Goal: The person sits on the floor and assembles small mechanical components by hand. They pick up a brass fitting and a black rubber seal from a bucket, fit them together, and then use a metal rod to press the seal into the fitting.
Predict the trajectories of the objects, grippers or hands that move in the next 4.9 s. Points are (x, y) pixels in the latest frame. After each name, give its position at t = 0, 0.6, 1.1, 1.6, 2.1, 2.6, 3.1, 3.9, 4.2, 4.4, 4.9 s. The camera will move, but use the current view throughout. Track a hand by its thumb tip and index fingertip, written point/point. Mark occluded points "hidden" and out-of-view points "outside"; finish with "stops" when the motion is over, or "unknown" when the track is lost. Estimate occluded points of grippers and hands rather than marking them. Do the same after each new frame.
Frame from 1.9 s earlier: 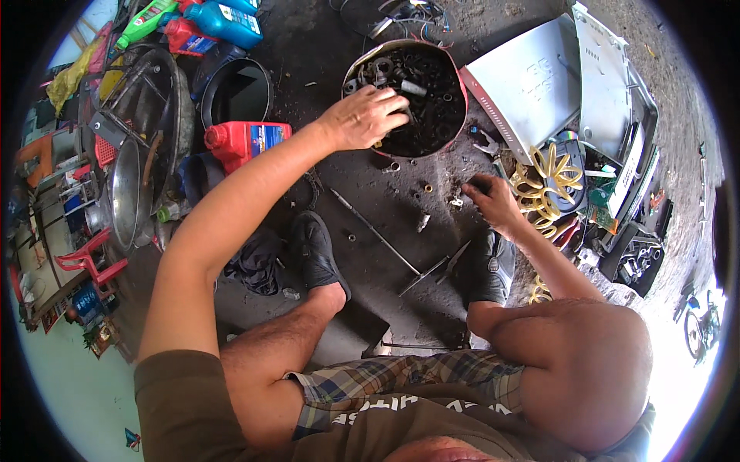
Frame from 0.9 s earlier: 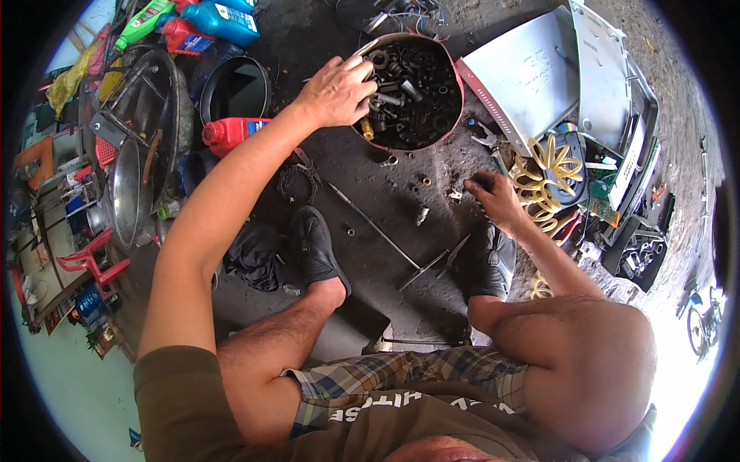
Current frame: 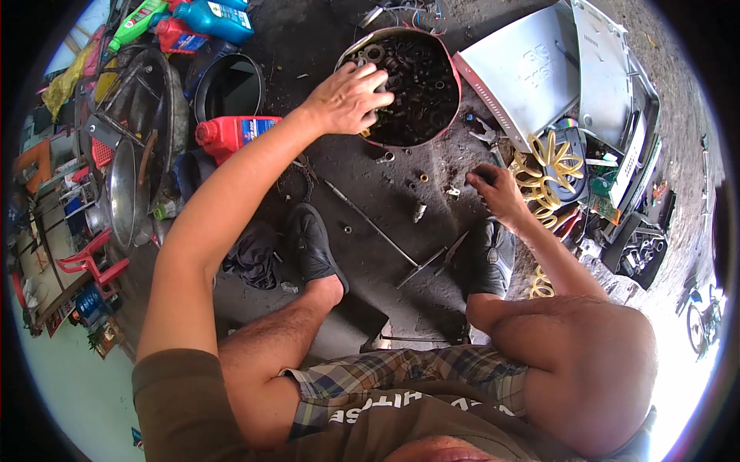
silver metal sleeve: (401, 83) (401, 83) (401, 83) (401, 83) (401, 83) (401, 83) (401, 83) (398, 86) (391, 74) (385, 65) (385, 65)
left hand: (373, 112)/(385, 98) (392, 121)/(406, 110) (308, 205)/(312, 188) (298, 340)/(292, 338) (292, 353)/(290, 352) (288, 332)/(287, 331) (267, 291)/(267, 289) (407, 130)/(410, 117) (388, 116)/(391, 100) (373, 76)/(376, 60) (406, 108)/(424, 103)
right hand: (467, 176)/(472, 179) (461, 177)/(465, 177) (479, 176)/(481, 178) (509, 153)/(508, 152) (568, 197)/(568, 204) (553, 201)/(554, 206) (537, 199)/(538, 202) (459, 184)/(462, 173) (466, 181)/(466, 184) (473, 179)/(470, 184) (467, 169)/(464, 175)

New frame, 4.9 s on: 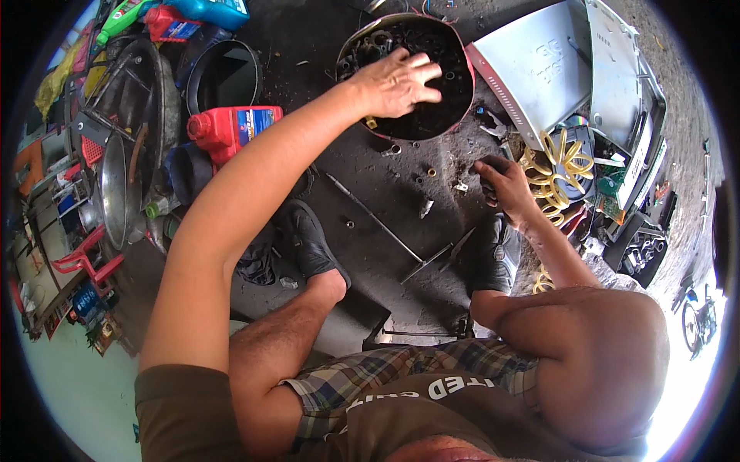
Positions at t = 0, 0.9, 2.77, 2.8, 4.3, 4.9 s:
left hand: (413, 99)/(432, 94) (414, 106)/(415, 102) (413, 97)/(420, 68) (413, 97)/(420, 68) unknown
right hand: (476, 165)/(472, 170) (484, 169)/(480, 176) (483, 185)/(472, 183) (482, 186)/(471, 182) unknown

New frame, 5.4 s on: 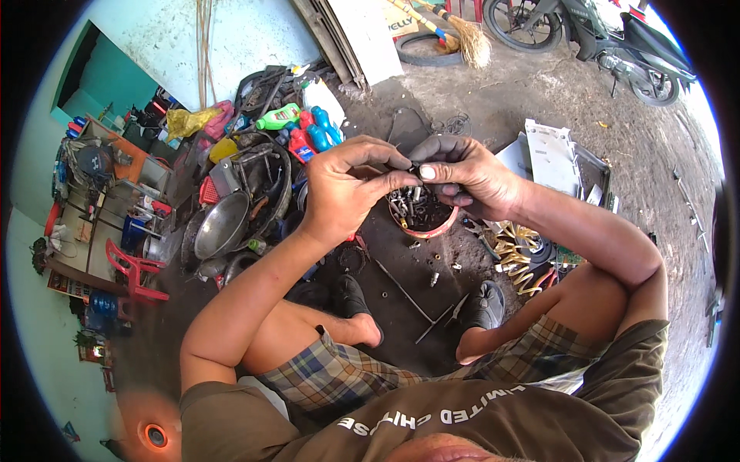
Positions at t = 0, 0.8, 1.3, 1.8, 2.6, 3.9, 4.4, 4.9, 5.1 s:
brass air-chuck fitting: (415, 171) (409, 180) (403, 184) (401, 183) (391, 170) (368, 160) (372, 167) (377, 174) (371, 172)
small black rubber seal: hidden hidden hidden hidden hidden (391, 150) (386, 158) (381, 158) (368, 152)
left hand: (407, 180)/(404, 166) (401, 194)/(401, 172) (396, 196)/(395, 174) (397, 194)/(397, 172) (388, 180)/(385, 161) (362, 164)/(365, 150) (382, 170)/(383, 150) (375, 167)/(379, 149) (368, 164)/(370, 145)
right hand: (422, 169)/(413, 168) (414, 176)/(413, 192) (410, 182)/(412, 196) (405, 180)/(403, 189) (397, 166)/(391, 175) (399, 147)/(391, 148) (394, 154)/(384, 158) (397, 155)/(385, 159) (397, 151)/(391, 151)

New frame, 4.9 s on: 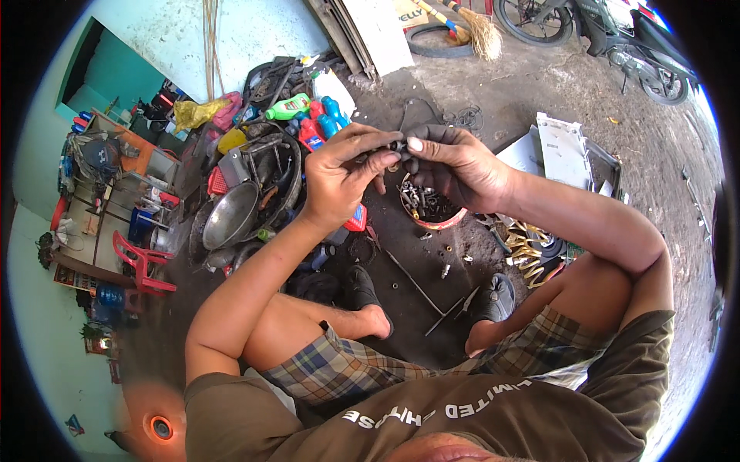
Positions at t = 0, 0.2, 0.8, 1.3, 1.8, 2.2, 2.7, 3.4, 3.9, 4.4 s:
brass air-chuck fitting: (393, 162) (387, 159) (386, 156) (391, 158) (390, 157) (389, 157) (388, 156) (395, 151) (408, 155) (407, 156)
small black rubber seal: (398, 146) (385, 139) (382, 131) (387, 131) (385, 134) (384, 135) (378, 132) (384, 136) (396, 155) (396, 153)
left hand: (391, 155)/(395, 136) (384, 151)/(386, 132) (379, 142)/(379, 129) (382, 140)/(384, 132) (386, 149)/(384, 130) (384, 148)/(384, 127) (376, 145)/(376, 125) (381, 148)/(383, 130) (393, 164)/(392, 145) (393, 161)/(391, 149)
right hand: (414, 142)/(401, 146) (414, 138)/(408, 139) (411, 157)/(405, 146) (405, 157)/(399, 147) (403, 170)/(398, 159) (401, 166)/(400, 154) (402, 167)/(397, 146) (402, 165)/(396, 144) (415, 169)/(408, 153) (413, 167)/(408, 154)

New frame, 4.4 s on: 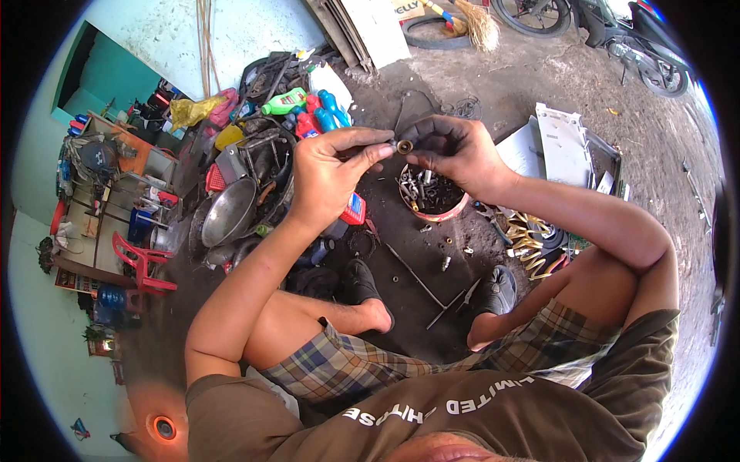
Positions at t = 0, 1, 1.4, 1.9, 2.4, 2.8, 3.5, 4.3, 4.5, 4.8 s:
brass air-chuck fitting: (405, 147) (405, 149) (404, 151) (403, 147) (403, 147) (402, 139) (431, 122) (431, 149) (418, 152) (406, 161)
small black rubber seal: (393, 143) (402, 148) (403, 151) (403, 147) hidden hidden (437, 116) (437, 143) (425, 145) (412, 155)
brass ring nut: (447, 239) (447, 239) (447, 239) (447, 239) (447, 239) (447, 239) (447, 239) (422, 157) (408, 118) (410, 136)
left hand: (390, 151)/(388, 140) (390, 151)/(391, 143) (393, 153)/(391, 147) (391, 149)/(392, 138) (396, 156)/(393, 142) (397, 147)/(392, 135) (428, 240)/(430, 232) (429, 184)/(428, 185) (398, 129)/(398, 126) (390, 153)/(391, 142)
right hand: (411, 158)/(406, 145) (409, 162)/(406, 148) (412, 167)/(406, 150) (411, 158)/(402, 143) (409, 150)/(404, 143) (408, 145)/(404, 136) (441, 125)/(434, 123) (434, 152)/(422, 145) (431, 157)/(419, 147) (417, 170)/(407, 157)

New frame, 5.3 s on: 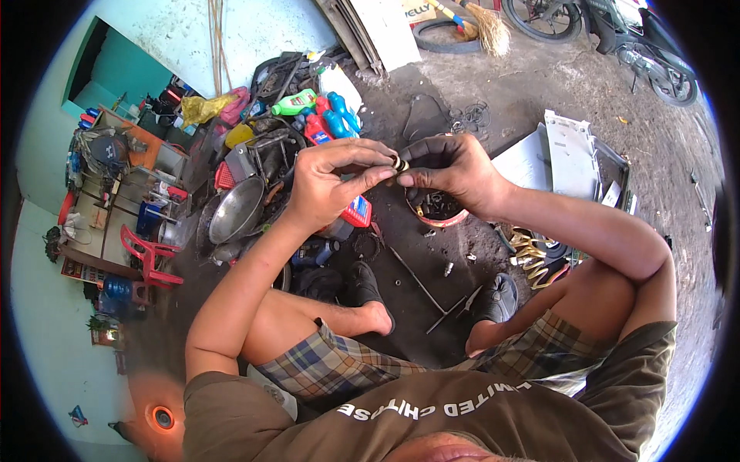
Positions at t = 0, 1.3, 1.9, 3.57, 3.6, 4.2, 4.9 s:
brass air-chuck fitting: (400, 169) (392, 167) (398, 166) (402, 178) (402, 178) (403, 179) (412, 181)
brass ring nut: (398, 163) (399, 155) (402, 155) (403, 167) (403, 168) (400, 174) (413, 182)
left hand: (386, 174)/(387, 164) (378, 165)/(383, 153) (389, 167)/(392, 158) (393, 178)/(398, 139) (394, 180)/(399, 140) (395, 182)/(399, 129) (399, 172)/(412, 151)
right hand: (403, 182)/(399, 169) (401, 174)/(399, 164) (406, 171)/(397, 164) (411, 176)/(395, 167) (411, 177)/(394, 167) (413, 178)/(391, 175) (415, 166)/(403, 173)

